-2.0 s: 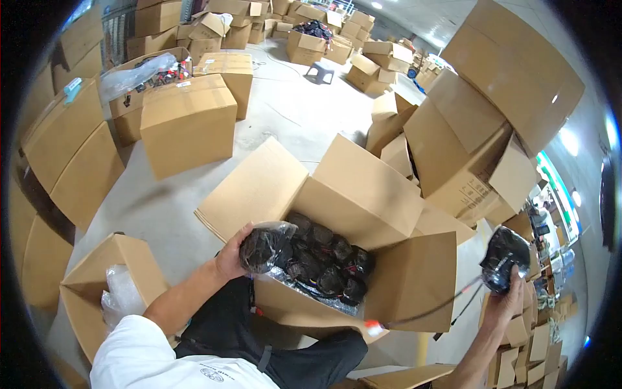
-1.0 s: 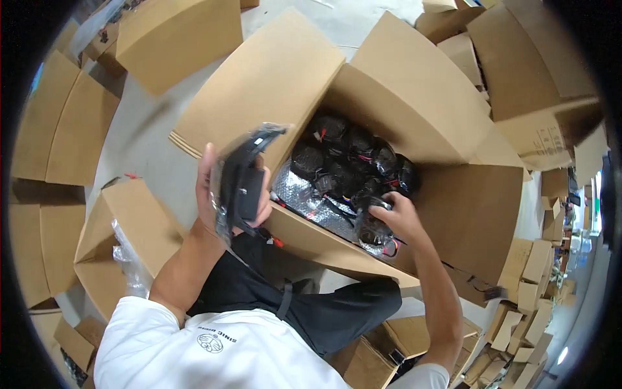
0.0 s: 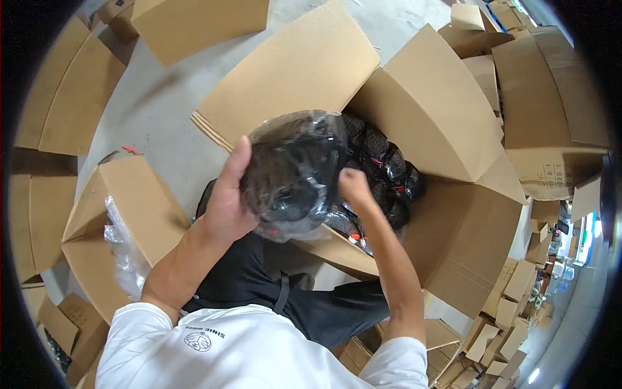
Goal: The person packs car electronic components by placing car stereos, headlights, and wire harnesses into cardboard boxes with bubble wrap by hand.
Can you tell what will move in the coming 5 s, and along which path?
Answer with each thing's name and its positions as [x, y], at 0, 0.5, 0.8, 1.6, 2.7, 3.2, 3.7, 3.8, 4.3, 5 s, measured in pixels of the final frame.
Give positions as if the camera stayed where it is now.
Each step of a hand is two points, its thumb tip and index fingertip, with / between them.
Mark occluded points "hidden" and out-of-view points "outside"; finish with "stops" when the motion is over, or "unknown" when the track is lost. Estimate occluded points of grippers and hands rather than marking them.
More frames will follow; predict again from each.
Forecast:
black plastic-wrapped display unit with cable: [294, 175] [540, 192] [499, 228] [328, 203] [339, 200] stops
black plastic-wrapped display unit with cable: hidden hidden hidden hidden [416, 368] outside [431, 377] [441, 386] outside [433, 308]
black plastic-wrapped display unit with cable: hidden hidden hidden hidden hidden outside [432, 345] [427, 355] outside [409, 274]
left hand: [232, 135]/[296, 138] [399, 216]/[408, 184] [374, 192]/[374, 161] [361, 186]/[364, 157] [340, 242]/[345, 225] [364, 257]/[369, 245] [374, 334]/[382, 322] [377, 327]/[384, 314] [410, 385]/[426, 356] [411, 286]/[412, 277]
right hand: [331, 166]/[332, 176] [552, 236]/[551, 202] [508, 254]/[519, 233] [341, 211]/[349, 209] [426, 379]/[424, 371] outside [438, 387]/[438, 381] outside/[448, 388] unknown

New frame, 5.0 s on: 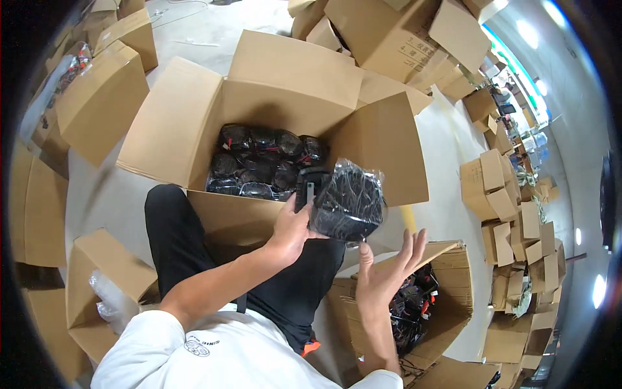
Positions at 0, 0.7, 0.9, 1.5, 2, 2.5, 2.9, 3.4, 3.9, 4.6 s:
black plastic-wrapped display unit with cable: [348, 202] [368, 237] [462, 230] [385, 75] [291, 187] [283, 201] [277, 196] [267, 188] hidden hidden
black plastic-wrapped display unit with cable: [311, 192] [247, 153] [197, 135] [168, 101] [150, 119] [183, 111] [269, 111] [313, 132] [314, 207] [307, 216]
left hand: [316, 198]/[320, 196] [225, 155]/[227, 151] [178, 137]/[184, 133] [146, 103]/[151, 99] [123, 117]/[128, 112] [159, 104]/[165, 102] [267, 148]/[255, 108] [253, 175]/[256, 164] [254, 191]/[257, 180] [253, 187]/[256, 172]
right hand: [364, 245]/[408, 231] [384, 242]/[394, 235] [483, 243]/[478, 230] [437, 86]/[445, 73] [298, 177]/[293, 176] [285, 194]/[284, 188] [257, 120]/[264, 110] [339, 114]/[328, 115] [319, 211]/[323, 191] [286, 214]/[289, 196]

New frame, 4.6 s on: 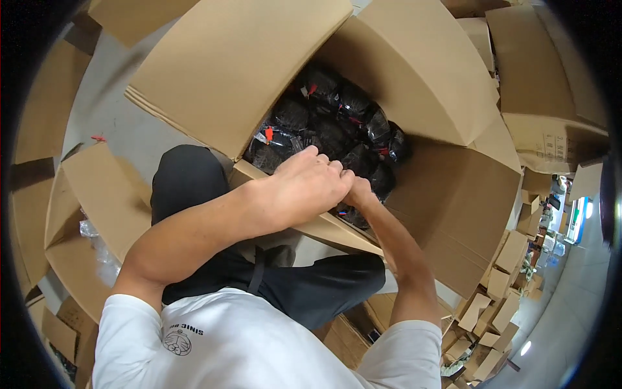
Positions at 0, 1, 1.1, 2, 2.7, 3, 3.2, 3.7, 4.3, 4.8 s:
clear bubble wrap sheet: hidden [108, 226] [112, 223] [71, 270] [55, 255] hidden [60, 338] [361, 61] [339, 126] [331, 128]
left hand: [329, 195]/[341, 175] [107, 227]/[100, 223] [119, 232]/[113, 227] [50, 257]/[54, 262] unknown
right hand: [331, 199]/[344, 179] [372, 191]/[375, 185] [375, 188]/[378, 183] [305, 214]/[302, 199] [90, 282]/[100, 275] [94, 341]/[60, 325] unknown

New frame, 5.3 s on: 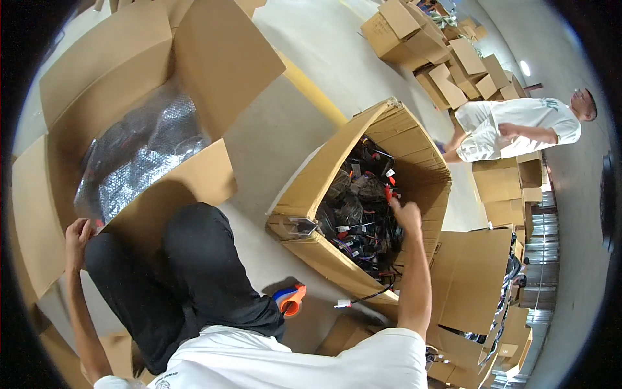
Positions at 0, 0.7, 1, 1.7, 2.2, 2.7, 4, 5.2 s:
black plastic-wrapped display unit with cable: hidden hidden [469, 151] hidden [101, 377] [155, 388] hidden [92, 155]
black plastic-wrapped display unit with cable: hidden hidden [440, 223] hidden [72, 337] [123, 326] [99, 318] [56, 282]
left hand: [88, 221]/[90, 225] [87, 219]/[89, 224] [87, 217]/[90, 221] [66, 292]/[62, 213] [103, 271]/[105, 257] [115, 264]/[116, 249] [99, 284]/[88, 273] [88, 273]/[77, 262]
right hand: [391, 197]/[403, 205] [413, 201]/[410, 199] [539, 168]/[532, 157] unknown

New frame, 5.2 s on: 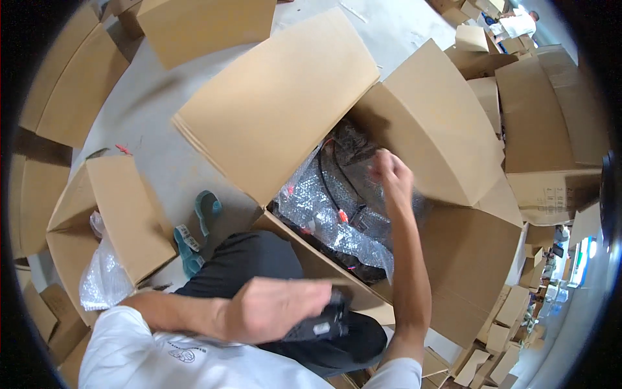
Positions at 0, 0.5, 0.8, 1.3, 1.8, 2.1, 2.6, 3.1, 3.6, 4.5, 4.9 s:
black plastic-wrapped display unit with cable: [316, 316] [362, 303] [444, 338] [525, 235] [384, 166] [378, 163] stops
left hand: [313, 310]/[325, 296] [401, 245]/[394, 242] [405, 218]/[390, 207] [283, 218]/[285, 213] [276, 237]/[275, 229] [288, 225]/[288, 217] [308, 196]/[304, 192] [303, 177]/[297, 172] [304, 186]/[299, 181] [314, 189]/[311, 184] [383, 271]/[388, 258]
right hand: [387, 155]/[381, 158] [339, 296]/[388, 274] [455, 352]/[462, 323] [503, 251]/[521, 241] [382, 165]/[379, 173] [391, 202]/[391, 205] outside [375, 385]/[376, 388] [380, 358]/[385, 356] outside unknown

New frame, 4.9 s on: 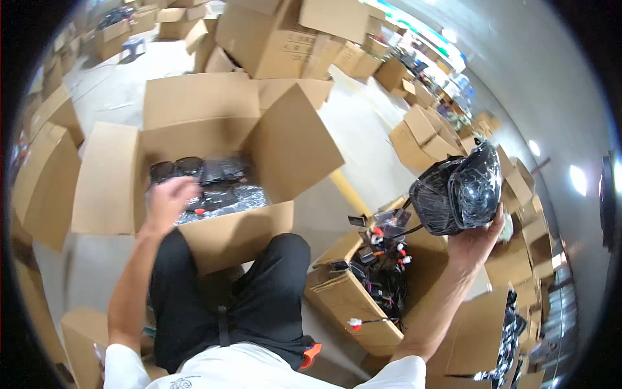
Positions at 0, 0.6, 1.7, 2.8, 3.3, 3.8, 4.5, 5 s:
black plastic-wrapped display unit with cable: [476, 185] [256, 203] [208, 73] [220, 161] stops
black plastic-wrapped display unit with cable: [434, 199] [197, 224] [210, 285] [188, 188] [236, 133] [254, 159] stops
left hand: [199, 193]/[200, 187] [210, 233]/[213, 207] [209, 287]/[222, 265] [166, 157]/[178, 163] [194, 176]/[193, 174] [197, 199]/[194, 191] [149, 214]/[148, 213] [146, 213]/[145, 214]
right hand: [496, 208]/[481, 189] [286, 227]/[274, 211] [204, 62]/[217, 54] [203, 154]/[198, 164] [246, 132]/[244, 134] [250, 161]/[252, 172] [395, 263]/[401, 266] [380, 238]/[382, 242]

